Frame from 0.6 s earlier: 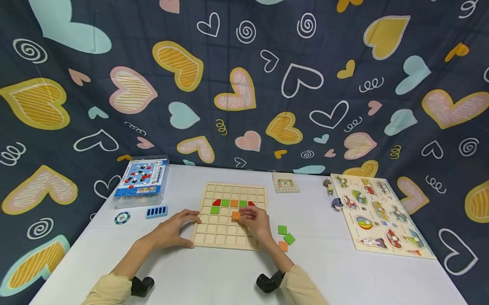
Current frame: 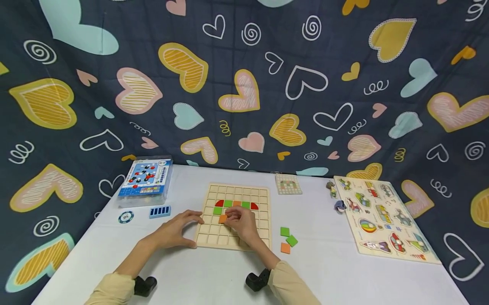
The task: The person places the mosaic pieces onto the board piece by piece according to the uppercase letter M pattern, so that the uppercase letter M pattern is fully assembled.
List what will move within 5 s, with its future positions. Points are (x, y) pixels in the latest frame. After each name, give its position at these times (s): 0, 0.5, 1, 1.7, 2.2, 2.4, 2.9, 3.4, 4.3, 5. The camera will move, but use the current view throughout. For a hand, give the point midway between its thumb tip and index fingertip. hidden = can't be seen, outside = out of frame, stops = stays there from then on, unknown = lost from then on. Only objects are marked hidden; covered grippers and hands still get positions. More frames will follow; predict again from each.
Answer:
green square mosaic tile: (291, 241) (291, 241) (291, 241) (292, 241) (297, 240) (299, 236) (283, 223) (256, 215) (240, 212) (236, 212)
right hand: (222, 218) (216, 218) (233, 219) (291, 238) (297, 240) (300, 236) (284, 223) (257, 215) (240, 211) (254, 213)

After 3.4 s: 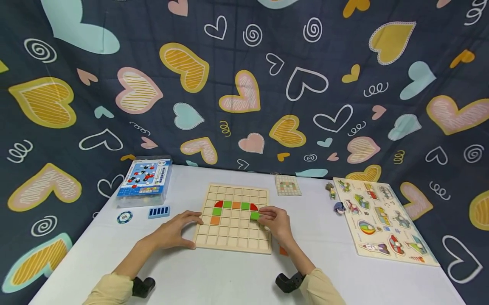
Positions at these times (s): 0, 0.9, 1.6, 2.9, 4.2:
green square mosaic tile: (255, 216) (239, 213) stops
green square mosaic tile: (284, 232) (284, 232) hidden (285, 223) (254, 215)
right hand: (256, 216) (239, 211) (254, 214) (286, 223) (257, 214)

